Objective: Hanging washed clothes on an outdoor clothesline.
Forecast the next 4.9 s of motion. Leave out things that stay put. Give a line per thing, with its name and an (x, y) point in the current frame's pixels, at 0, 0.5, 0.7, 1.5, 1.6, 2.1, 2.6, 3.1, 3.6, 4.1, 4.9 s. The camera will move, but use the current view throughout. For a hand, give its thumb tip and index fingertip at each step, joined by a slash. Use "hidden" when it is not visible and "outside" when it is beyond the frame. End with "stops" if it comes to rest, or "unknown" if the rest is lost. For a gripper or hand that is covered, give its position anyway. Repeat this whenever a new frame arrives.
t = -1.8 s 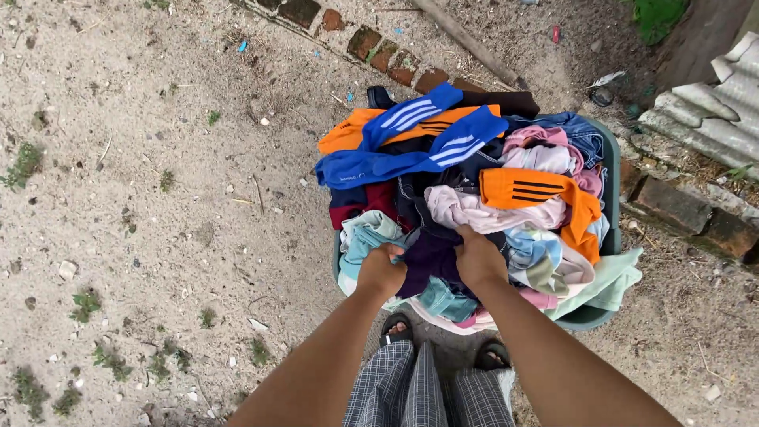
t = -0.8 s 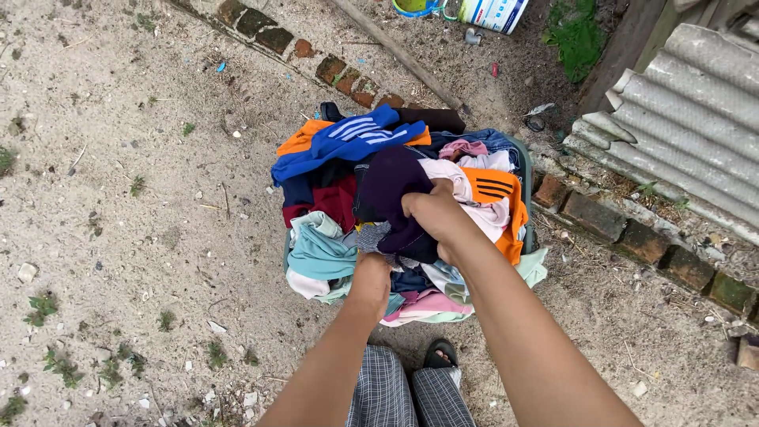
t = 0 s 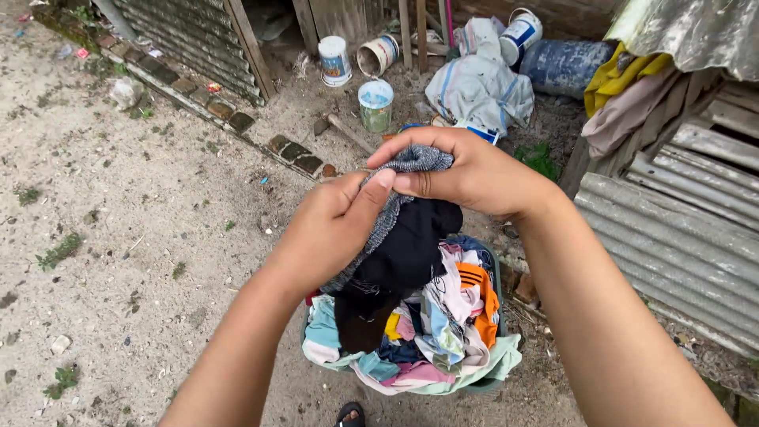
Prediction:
black trousers with grey waistband: (397, 243) (388, 207) (405, 221) outside outside outside outside outside outside outside outside
left hand: (387, 182)/(382, 206) (298, 191)/(295, 154) (290, 177)/(297, 151) outside outside outside outside outside outside outside (366, 305)/(359, 298)
right hand: (395, 195)/(378, 174) (476, 7)/outside (518, 94)/(522, 70) outside unknown

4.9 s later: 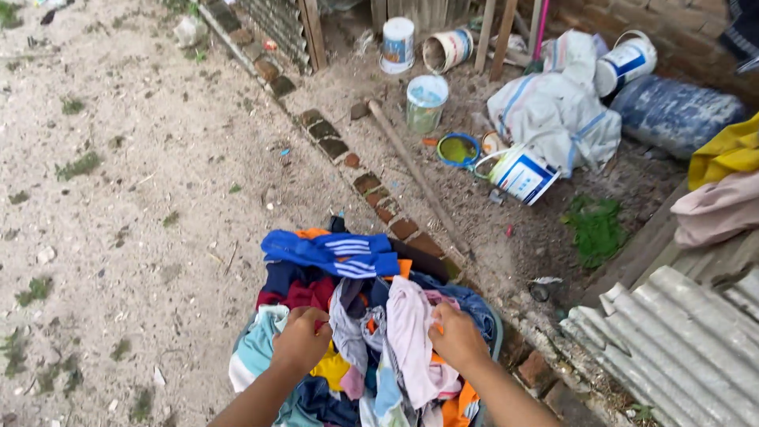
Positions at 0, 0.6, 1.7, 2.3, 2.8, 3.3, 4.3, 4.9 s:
floral pillowcase: (385, 391) (385, 391) (385, 352) (323, 380) (281, 346) (192, 288) hidden hidden
pale pink garment: (413, 338) (347, 372) (361, 295) (361, 295) (361, 295) (361, 295) (361, 295) hidden
left hand: (327, 329)/(324, 316) (338, 356)/(347, 334) (384, 362)/(387, 374) (291, 333)/(301, 312) (331, 407)/(328, 363) outside/(161, 194) outside unknown
right hand: (430, 328)/(436, 317) (360, 344)/(342, 343) (408, 342)/(394, 322) (352, 364)/(344, 345) (338, 294)/(345, 314) (348, 138)/(314, 137) outside (514, 44)/outside

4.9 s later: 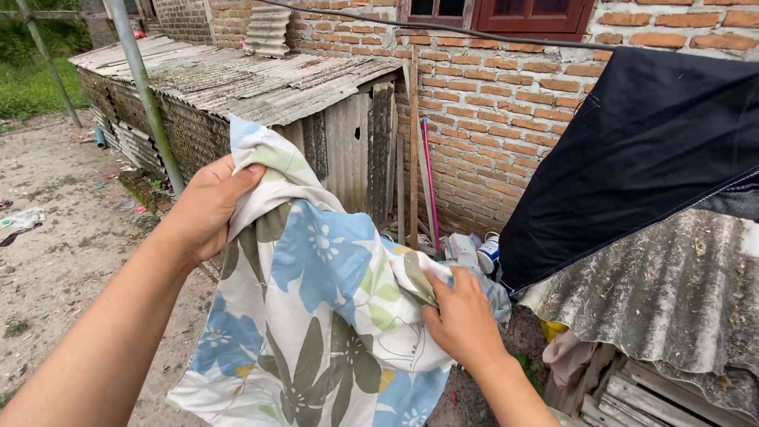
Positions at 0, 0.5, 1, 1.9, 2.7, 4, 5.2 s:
floral pillowcase: (320, 302) (407, 206) (400, 113) (421, 78) (420, 99) hidden hidden
left hand: (260, 168)/(279, 162) (292, 118)/(277, 113) (357, 39)/(371, 48) (436, 14)/outside (431, 57)/(419, 69) outside outside
right hand: (423, 319)/(439, 278) (581, 126)/(561, 119) (574, 55)/(618, 30) outside (665, 64)/(669, 78) outside outside

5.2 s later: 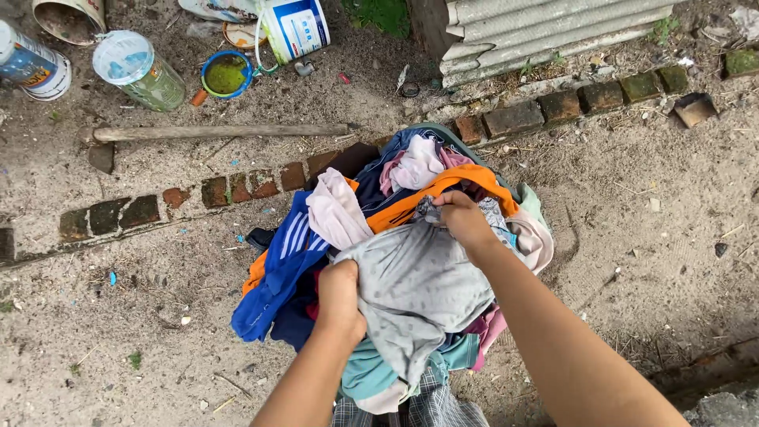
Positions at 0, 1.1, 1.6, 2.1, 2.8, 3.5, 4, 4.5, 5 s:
grey and navy polka-dot shirt: (415, 285) (253, 143) (230, 127) (237, 234) hidden hidden hidden hidden hidden
left hand: (360, 267)/(375, 253) (132, 148)/(197, 148) outside outside/(194, 30) unknown
right hand: (445, 213)/(434, 204) (441, 19)/outside (377, 118)/(361, 128) (279, 27)/outside unknown

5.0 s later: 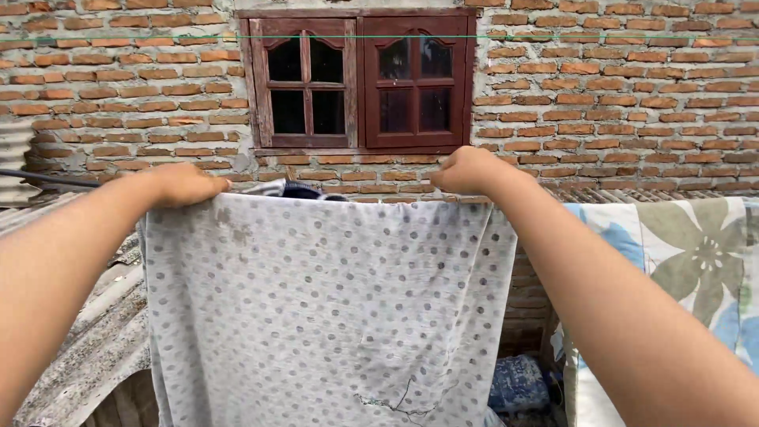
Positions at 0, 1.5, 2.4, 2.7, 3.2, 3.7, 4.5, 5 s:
grey and navy polka-dot shirt: (326, 308) (360, 312) (380, 374) stops
left hand: (231, 193)/(214, 193) (158, 160)/(127, 154) (290, 225)/(282, 226) (452, 314)/(446, 315) outside outside outside outside
right hand: (438, 185)/(446, 186) (566, 189)/(588, 186) (603, 256)/(596, 251) outside outside outside outside unknown

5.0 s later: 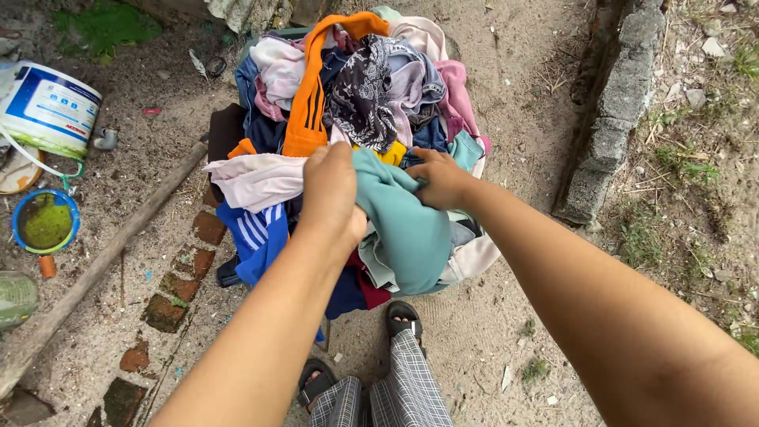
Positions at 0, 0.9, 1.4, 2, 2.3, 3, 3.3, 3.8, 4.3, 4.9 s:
left hand: (349, 145)/(356, 148) (243, 67)/(272, 74) outside unknown
right hand: (421, 201)/(394, 176) outside unknown

